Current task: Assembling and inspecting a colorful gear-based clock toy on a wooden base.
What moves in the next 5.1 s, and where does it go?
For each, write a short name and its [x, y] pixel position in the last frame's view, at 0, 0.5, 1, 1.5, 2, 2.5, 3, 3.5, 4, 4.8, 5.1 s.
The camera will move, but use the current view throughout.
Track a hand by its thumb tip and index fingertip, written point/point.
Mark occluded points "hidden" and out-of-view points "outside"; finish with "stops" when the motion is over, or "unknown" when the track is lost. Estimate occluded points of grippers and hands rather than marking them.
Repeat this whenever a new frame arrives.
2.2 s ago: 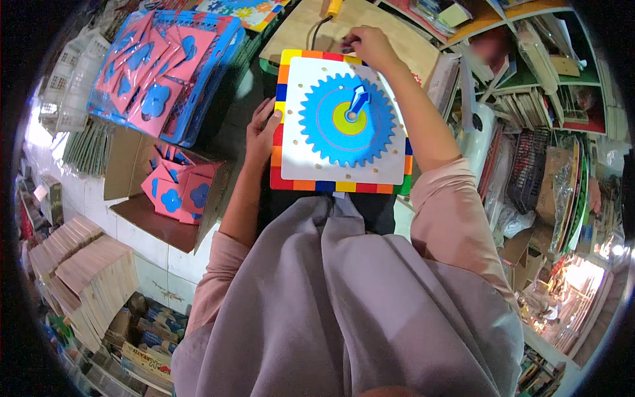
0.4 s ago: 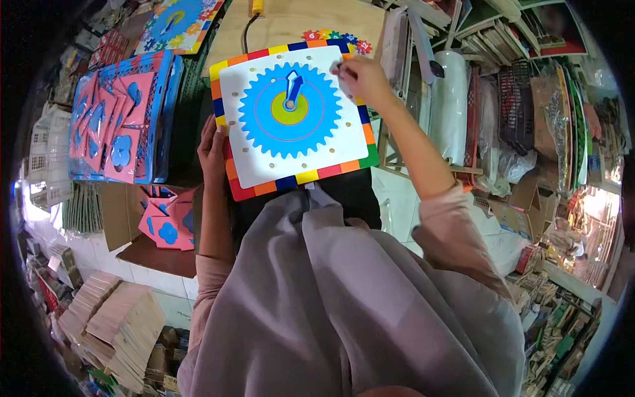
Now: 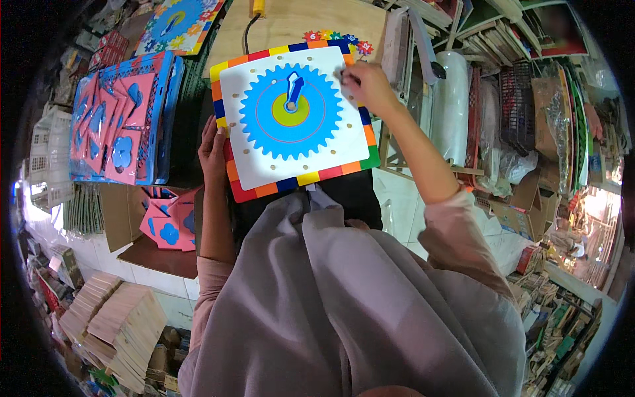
gear clock board with multicolored border: [293, 114] [294, 115] [293, 115] [293, 115] [293, 114] [294, 114] [294, 114] [286, 116] [285, 130] [291, 125] [289, 124]
small red and gray cloth: [344, 75] [324, 49] [310, 146] [298, 132] [279, 104] [278, 107] [281, 110] [365, 59] [357, 91] [291, 116] [285, 113]
left hand: [220, 130]/[219, 118] [223, 127]/[219, 115] [220, 130]/[217, 118] [223, 130]/[219, 117] [226, 127]/[222, 114] [226, 127]/[223, 115] [226, 127]/[222, 115] [224, 128]/[222, 116] [206, 154]/[210, 140] [228, 137]/[232, 131] [227, 136]/[230, 130]
right hand: [347, 80]/[349, 79] [331, 50]/[325, 45] [326, 151]/[317, 149] [311, 133]/[302, 128] [290, 102]/[291, 98] [285, 108]/[287, 104] [293, 109]/[290, 105] [371, 58]/[372, 60] [370, 85]/[370, 79] [304, 121]/[293, 112] [292, 121]/[288, 114]

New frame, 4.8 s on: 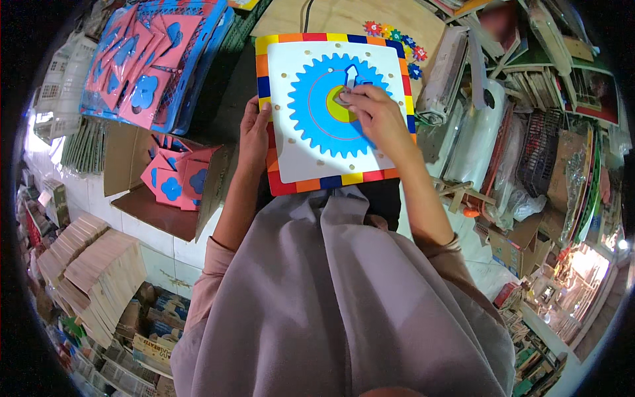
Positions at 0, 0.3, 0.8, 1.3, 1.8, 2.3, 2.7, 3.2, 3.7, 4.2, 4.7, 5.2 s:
small red and gray cloth: [342, 98] [336, 94] [346, 101] [349, 99] [359, 98] [360, 101] [342, 92] [304, 135] [339, 161] [309, 177] [339, 164] [286, 153]
right hand: [353, 107]/[346, 95] [341, 103]/[338, 95] [356, 106]/[348, 98] [367, 114]/[355, 109] [361, 106]/[360, 96] [365, 111]/[363, 102] [355, 99]/[348, 92] [325, 146]/[313, 141] [360, 172]/[346, 167] [339, 175]/[324, 170] [363, 167]/[354, 160] [306, 171]/[295, 162]

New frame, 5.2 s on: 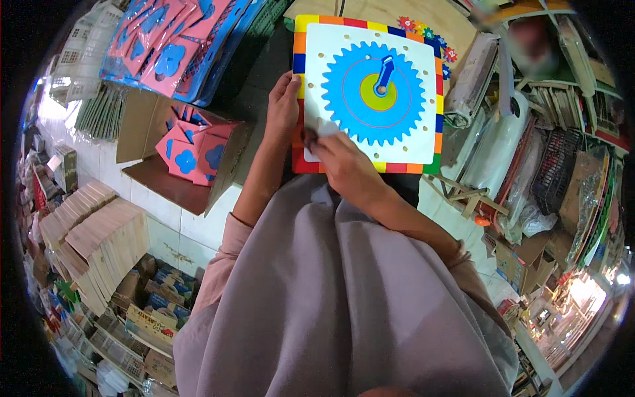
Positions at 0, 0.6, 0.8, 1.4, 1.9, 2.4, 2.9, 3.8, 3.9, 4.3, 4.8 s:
small red and gray cloth: [311, 136] [317, 134] [300, 130] [293, 157] [290, 68] [276, 45] [273, 61] [276, 43] [276, 41] [277, 34] [352, 31]
left hand: [298, 76]/[306, 73] [296, 74]/[307, 64] [295, 73]/[308, 62] [264, 72]/[311, 62] [316, 92]/[310, 72] [285, 103]/[288, 95] [258, 57]/[291, 46] [275, 60]/[288, 46] [275, 61]/[288, 45] [281, 62]/[290, 47] [281, 45]/[287, 47]
right hand: [329, 156]/[319, 146] [336, 156]/[321, 143] [316, 149]/[303, 138] [325, 157]/[301, 149] [308, 66]/[301, 66] [293, 44]/[283, 44] [281, 61]/[283, 61] [284, 53]/[283, 51] [284, 52]/[284, 49] [283, 32]/[283, 29] [358, 32]/[358, 31]

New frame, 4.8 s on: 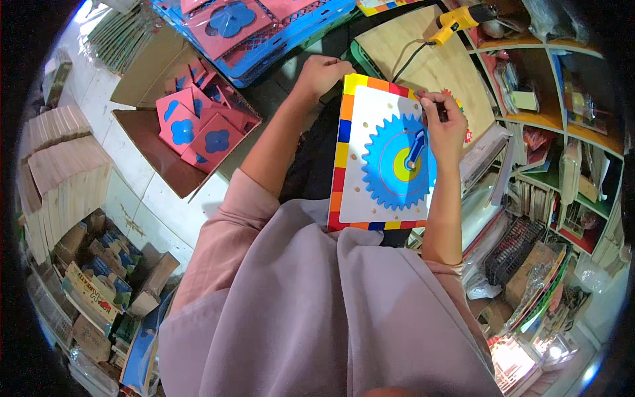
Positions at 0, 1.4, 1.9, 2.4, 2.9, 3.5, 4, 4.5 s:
small red and gray cloth: [421, 95] [391, 85] [344, 98] [363, 72] [336, 118] [323, 171] [332, 224] [429, 76]
left hand: [346, 67]/[348, 71] [334, 68]/[349, 71] [323, 75]/[348, 73] [349, 90]/[355, 75] [327, 78]/[355, 72] [317, 125]/[321, 120] [329, 83]/[336, 92] [351, 66]/[354, 83]
right hand: [426, 99]/[426, 98] [396, 90]/[396, 82] [353, 99]/[351, 99] [368, 76]/[368, 73] [343, 129]/[341, 126] [344, 178]/[328, 170] [355, 217]/[344, 211] [437, 91]/[433, 83]

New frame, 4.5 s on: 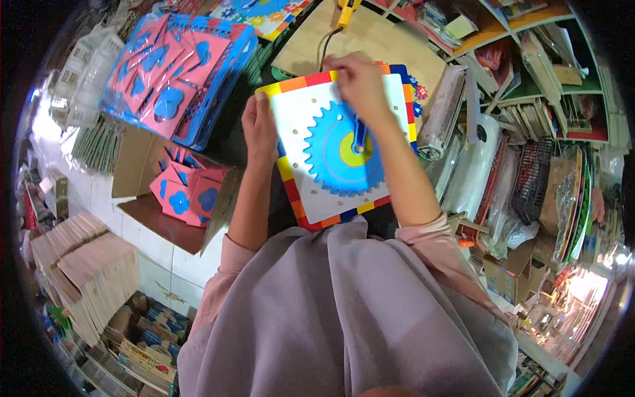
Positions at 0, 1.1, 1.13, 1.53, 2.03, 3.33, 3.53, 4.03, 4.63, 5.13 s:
gear clock board with multicolored border: [342, 145] [390, 130] [382, 127] [362, 112] [328, 111] [324, 125] [350, 126] [350, 126] [350, 126] [330, 126]
small red and gray cloth: [330, 63] [393, 86] [417, 81] [419, 60] [389, 81] [404, 149] [426, 153] [417, 154] [390, 180] [384, 130]
left hand: [263, 93]/[274, 104] [236, 92]/[255, 89] [230, 89]/[248, 86] [228, 57]/[240, 52] [238, 60]/[250, 60] [259, 88]/[253, 87] [323, 111]/[316, 87] [403, 155]/[400, 147] [377, 180]/[376, 167] [279, 132]/[255, 118]
right hand: [346, 70]/[338, 65] [407, 106]/[401, 90] [428, 99]/[423, 87] [435, 74]/[431, 61] [396, 91]/[395, 84] [415, 153]/[415, 145] [434, 148]/[431, 149] [425, 165]/[434, 150] [405, 184]/[411, 182] [397, 142]/[384, 133]

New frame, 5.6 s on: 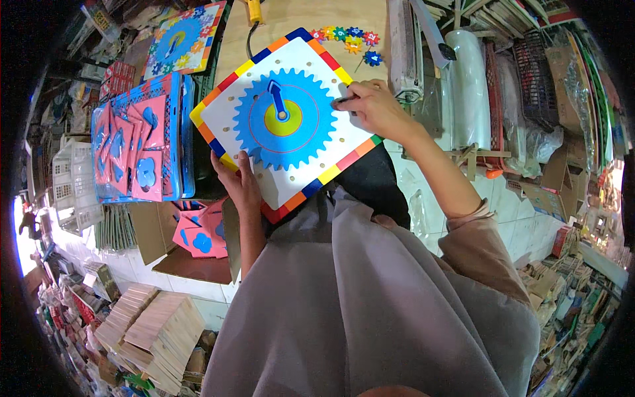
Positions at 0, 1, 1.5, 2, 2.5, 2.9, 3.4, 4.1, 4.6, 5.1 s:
small red and gray cloth: [340, 102] [359, 89] [360, 125] [362, 122] [369, 125] [362, 139] [361, 143] [332, 158] [343, 148] [309, 187]
right hand: [358, 110]/[340, 107] [379, 97]/[356, 91] [379, 132]/[360, 123] [381, 136]/[361, 124] [385, 141]/[366, 125] [378, 157]/[361, 138] [380, 160]/[361, 142] [354, 174]/[334, 157] [360, 170]/[341, 148] [326, 201]/[305, 183]

